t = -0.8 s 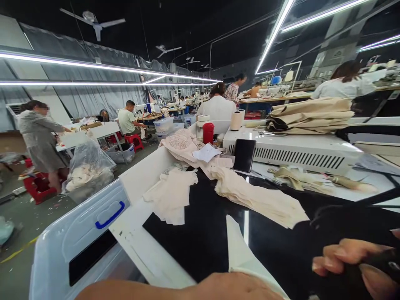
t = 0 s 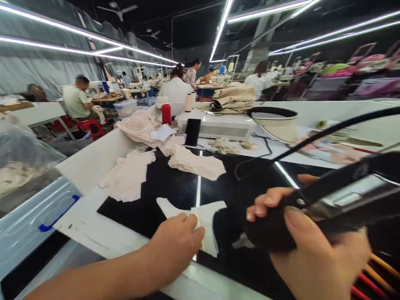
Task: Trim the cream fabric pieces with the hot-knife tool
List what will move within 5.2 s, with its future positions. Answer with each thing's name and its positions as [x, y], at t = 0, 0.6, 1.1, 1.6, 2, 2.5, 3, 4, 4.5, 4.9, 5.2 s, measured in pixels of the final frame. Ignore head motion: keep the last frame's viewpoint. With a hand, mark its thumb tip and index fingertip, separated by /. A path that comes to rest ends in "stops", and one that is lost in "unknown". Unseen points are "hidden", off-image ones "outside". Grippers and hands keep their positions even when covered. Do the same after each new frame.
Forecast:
black hot-knife tool: hidden [343, 221] [306, 223] [282, 224] [328, 219] [328, 218] [324, 209] [279, 191] [299, 211] [264, 218] [307, 215]
cream fabric piece: [197, 221] [194, 223] [200, 218] [189, 225] [186, 230] [185, 226] [186, 226] [187, 228] [193, 239] [196, 239] [191, 253]
left hand: [193, 236]/[195, 241] [191, 237]/[195, 239] [204, 238]/[196, 241] [206, 242]/[197, 258] [217, 270]/[219, 273] [212, 261]/[213, 253] [208, 258]/[213, 252] [207, 258]/[214, 250] [208, 261]/[207, 249] [197, 224]/[206, 226] [186, 222]/[199, 227]

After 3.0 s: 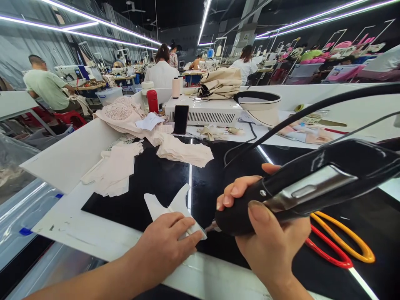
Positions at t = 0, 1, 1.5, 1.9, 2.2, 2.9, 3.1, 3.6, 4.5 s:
black hot-knife tool: [303, 185] [262, 171] [280, 189] [246, 197] [287, 193] [285, 193] [281, 193] [275, 192] [261, 184]
cream fabric piece: [175, 212] [176, 213] [182, 223] [186, 222] [181, 235] [180, 237] [179, 237] [179, 236] [185, 243]
left hand: [196, 238]/[201, 232] [196, 238]/[202, 231] [196, 242]/[195, 230] [186, 208]/[195, 209] [176, 208]/[188, 210] [162, 215]/[190, 223] [165, 217]/[190, 227] [163, 219]/[191, 226] [172, 227]/[197, 234]
right hand: [246, 193]/[262, 168] [221, 179]/[237, 162] [230, 199]/[246, 176] [242, 169]/[236, 177] [231, 203]/[248, 179] [225, 197]/[246, 186] [219, 198]/[244, 193] [219, 194]/[245, 183] [216, 185]/[233, 179]

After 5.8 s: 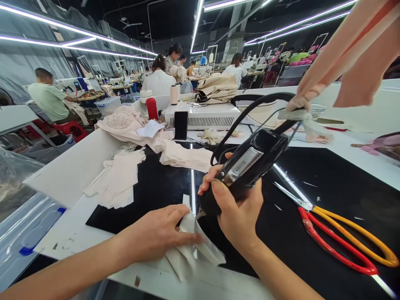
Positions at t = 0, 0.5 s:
black hot-knife tool: [244, 169] [236, 163]
left hand: [174, 226]/[206, 236] [180, 231]/[206, 236]

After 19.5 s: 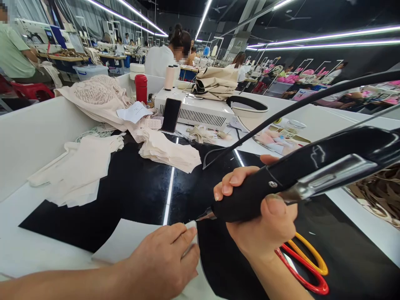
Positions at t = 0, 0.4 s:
black hot-knife tool: [306, 175] [296, 178]
right hand: [267, 190]/[261, 160] [253, 195]/[255, 162]

